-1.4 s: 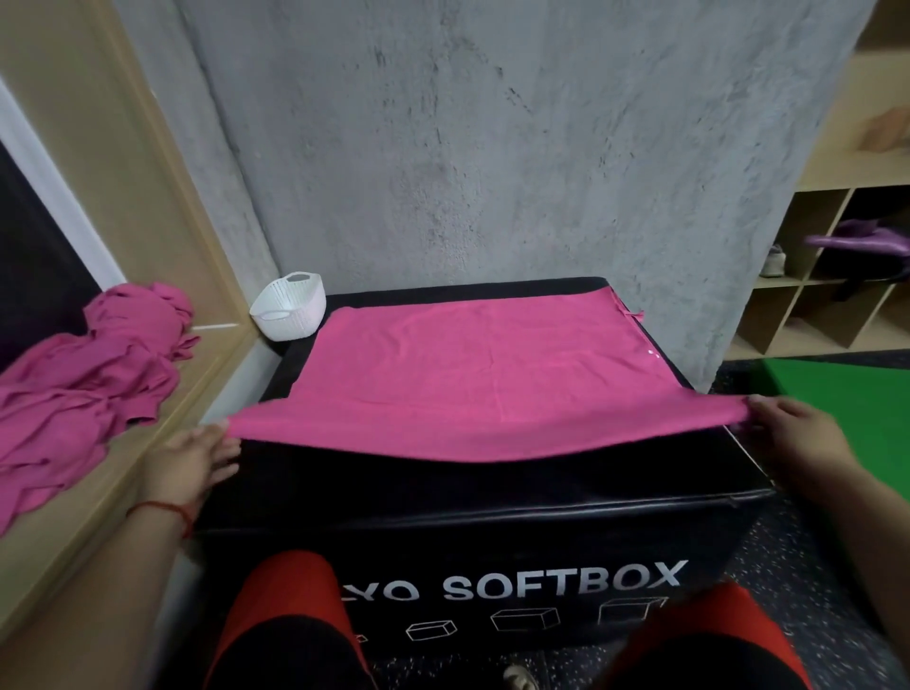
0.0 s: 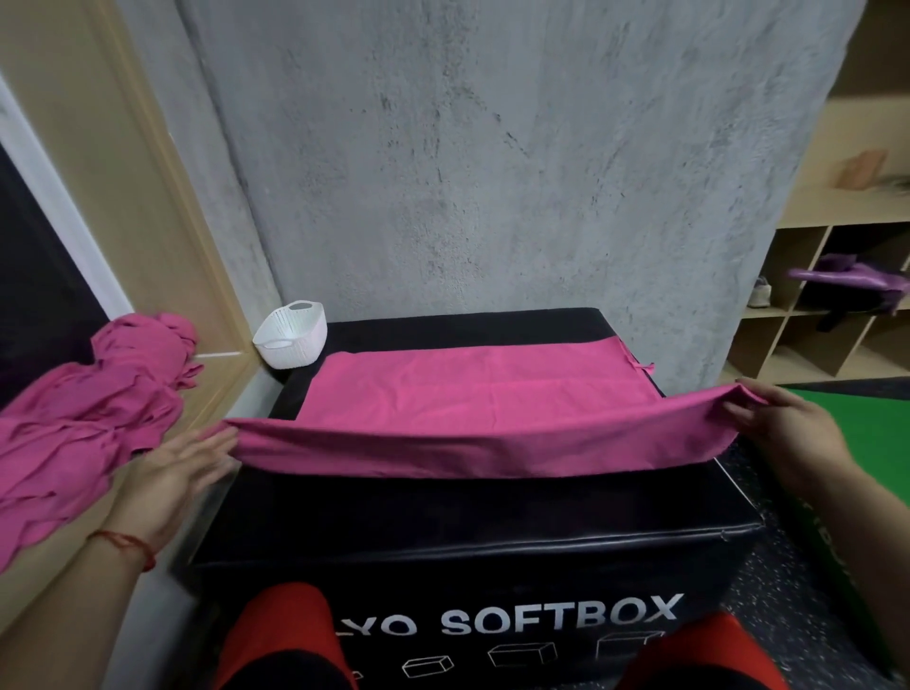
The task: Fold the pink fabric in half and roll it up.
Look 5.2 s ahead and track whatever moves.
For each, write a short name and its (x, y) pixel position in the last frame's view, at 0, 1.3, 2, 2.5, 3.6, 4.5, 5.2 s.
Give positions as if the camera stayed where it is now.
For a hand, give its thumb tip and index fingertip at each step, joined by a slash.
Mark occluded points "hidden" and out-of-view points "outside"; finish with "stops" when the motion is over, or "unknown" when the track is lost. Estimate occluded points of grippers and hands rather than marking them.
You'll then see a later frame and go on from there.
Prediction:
pink fabric towel: (486, 413) (485, 391) (484, 419) (482, 450) (483, 387) (479, 407) (479, 409)
left hand: (217, 454)/(221, 436) (204, 351)/(216, 357) (200, 452)/(217, 449) (243, 503)/(248, 517) (300, 328)/(303, 343) (322, 358)/(324, 355) (323, 353)/(326, 357)
right hand: (742, 421)/(740, 390) (763, 344)/(751, 353) (770, 407)/(761, 420) (748, 452)/(746, 465) (641, 304)/(642, 315) (609, 342)/(606, 342) (615, 345)/(612, 344)

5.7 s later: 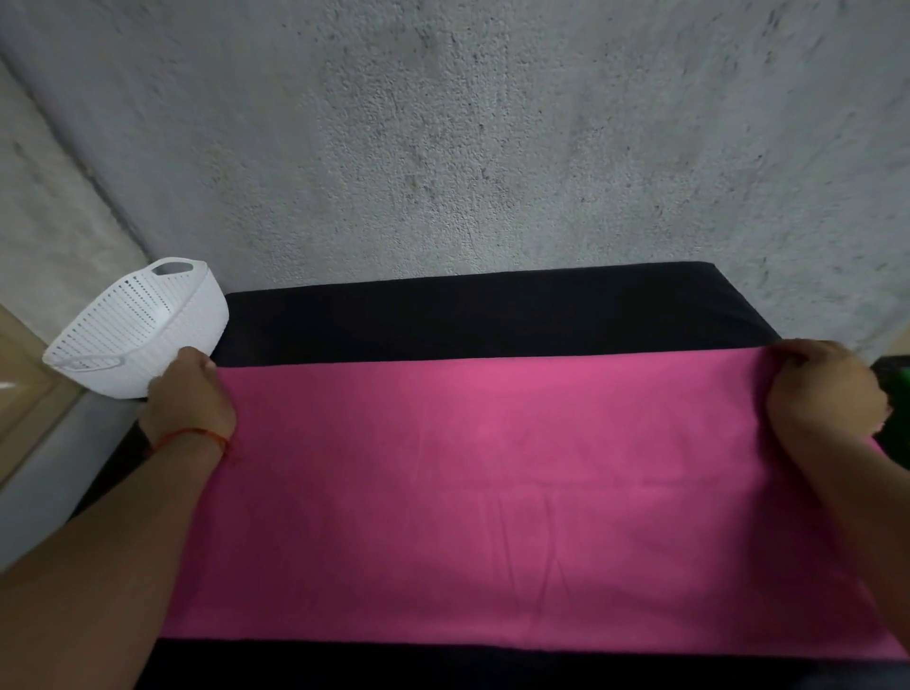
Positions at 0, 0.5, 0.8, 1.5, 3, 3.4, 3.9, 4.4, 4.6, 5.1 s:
pink fabric towel: (505, 498) (518, 496) (523, 493) (515, 492) (511, 488) (502, 488) stops
left hand: (202, 367)/(208, 376) (434, 374)/(438, 366) (468, 371)/(454, 367) (412, 368)/(420, 357) (267, 371)/(277, 366) (298, 381)/(292, 377) (271, 365)/(262, 366) (386, 405)/(384, 395) (399, 462)/(392, 406) (298, 368)/(288, 338)
right hand: (807, 367)/(785, 349) (806, 369)/(782, 347) (820, 356)/(796, 339) (806, 366)/(775, 344) (720, 371)/(746, 341) (672, 398)/(697, 364) stops

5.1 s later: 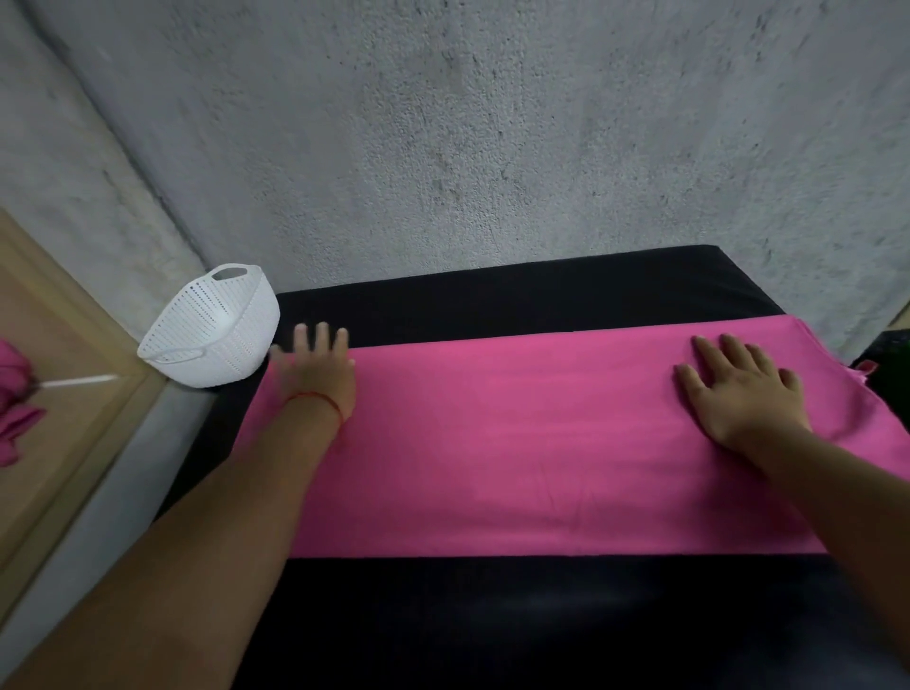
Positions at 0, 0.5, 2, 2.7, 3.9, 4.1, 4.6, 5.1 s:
pink fabric towel: (537, 441) (537, 441) (544, 452) (545, 454) (562, 518) (572, 644) (589, 651) (648, 561)
left hand: (349, 356)/(337, 330) (391, 532)/(394, 484) (197, 535)/(196, 544) (189, 524)/(191, 571) outside outside outside outside
right hand: (681, 366)/(700, 338) (588, 552)/(579, 490) (859, 550)/(865, 513) outside outside unknown

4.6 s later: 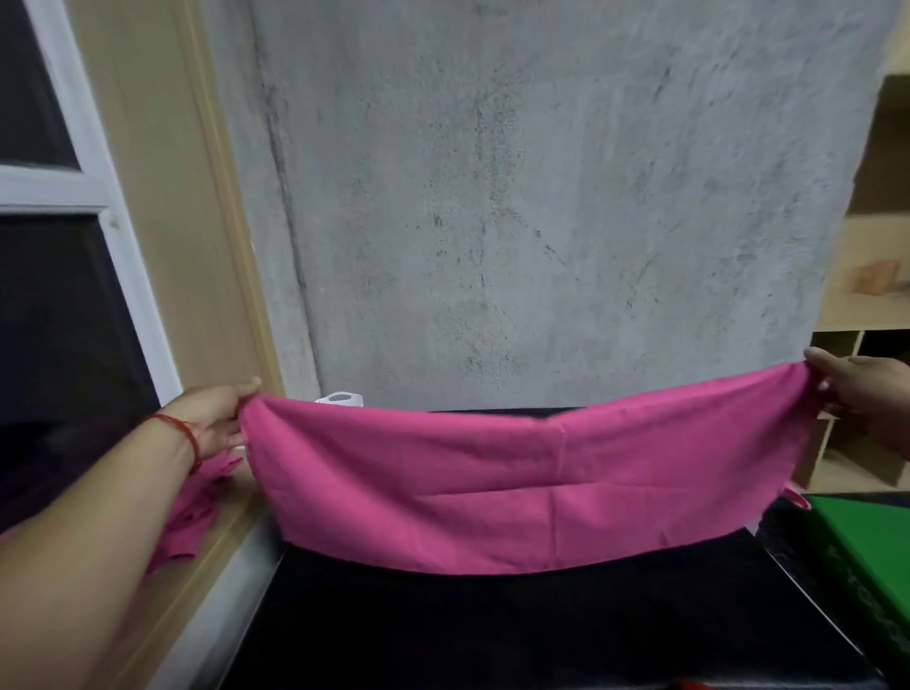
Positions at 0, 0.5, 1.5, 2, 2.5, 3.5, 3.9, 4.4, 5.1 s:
pink fabric towel: (529, 487) (552, 485) (539, 500) (543, 512) (549, 583) (558, 593) (540, 506) (537, 445) (532, 452)
left hand: (261, 394)/(260, 393) (275, 403)/(266, 384) (271, 413)/(271, 404) (281, 421)/(270, 405) (298, 602)/(287, 584) (311, 561)/(304, 566) (266, 381)/(255, 396) (241, 342)/(232, 352) (244, 352)/(240, 366)

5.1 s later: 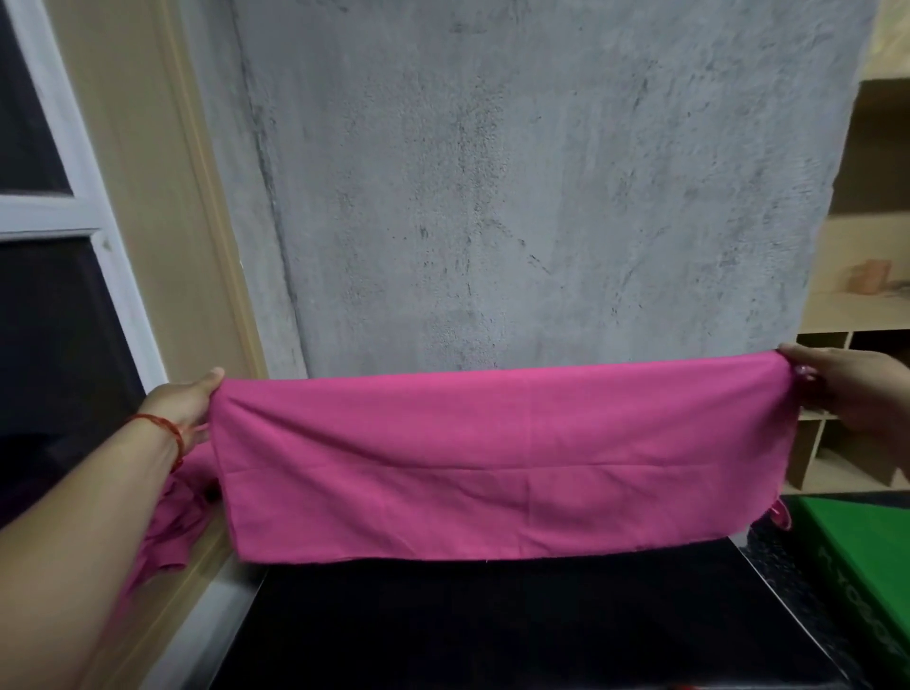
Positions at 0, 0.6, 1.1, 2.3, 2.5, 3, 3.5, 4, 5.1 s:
pink fabric towel: (505, 462) (505, 485) (502, 495) (506, 518) (498, 444) (492, 523) (494, 559) stops
left hand: (227, 370)/(224, 383) (227, 409)/(230, 416) (227, 411)/(220, 416) (259, 435)/(273, 430) (265, 392)/(276, 382) (260, 588)/(273, 582) (323, 594)/(317, 600) (386, 590)/(387, 558) (379, 504)/(369, 485)
right hand: (780, 350)/(783, 359) (784, 390)/(785, 393) (765, 380)/(777, 390) (746, 402)/(729, 391) (728, 368)/(711, 351) (730, 559)/(702, 551) (687, 594)/(679, 589) (592, 590)/(597, 552) (599, 504)/(613, 485)

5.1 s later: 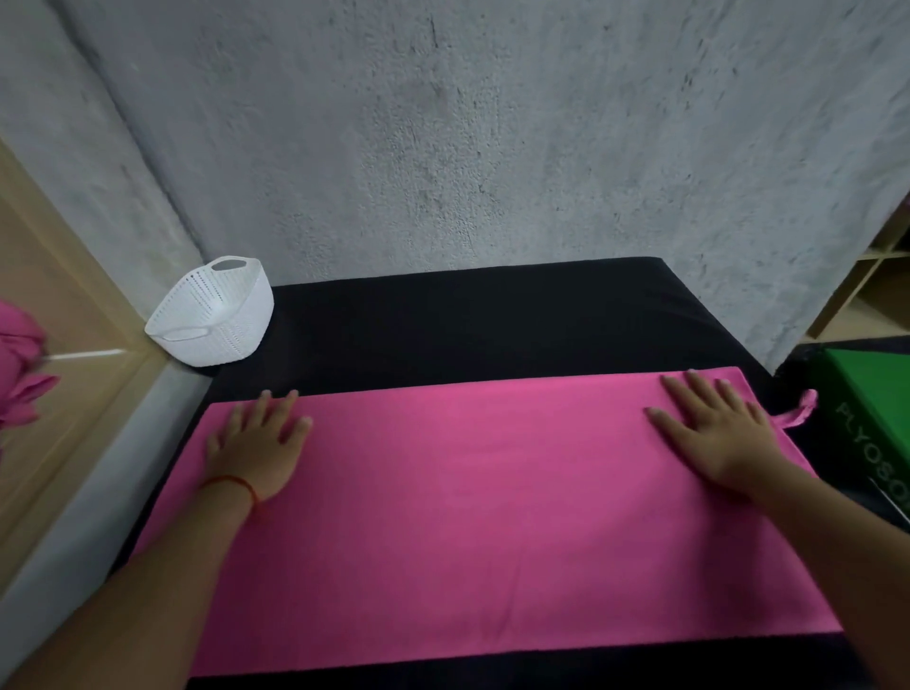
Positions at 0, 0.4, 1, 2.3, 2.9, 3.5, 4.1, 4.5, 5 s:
pink fabric towel: (491, 505) (491, 505) (492, 505) (500, 503) (491, 505) (491, 505) (486, 500) (515, 522) (515, 490)
left hand: (305, 419)/(289, 388) (318, 408)/(306, 383) (461, 395)/(461, 388) (457, 398)/(465, 374) (544, 494)/(540, 449) (438, 673)/(435, 595) (382, 648)/(382, 642) (247, 677)/(253, 680) (244, 499)/(245, 506)
right hand: (653, 408)/(666, 373) (672, 390)/(687, 364) (569, 401)/(575, 377) (695, 385)/(693, 357) (609, 503)/(590, 457) (699, 616)/(668, 570) (791, 662)/(745, 625) (862, 660)/(845, 646) (814, 492)/(798, 481)

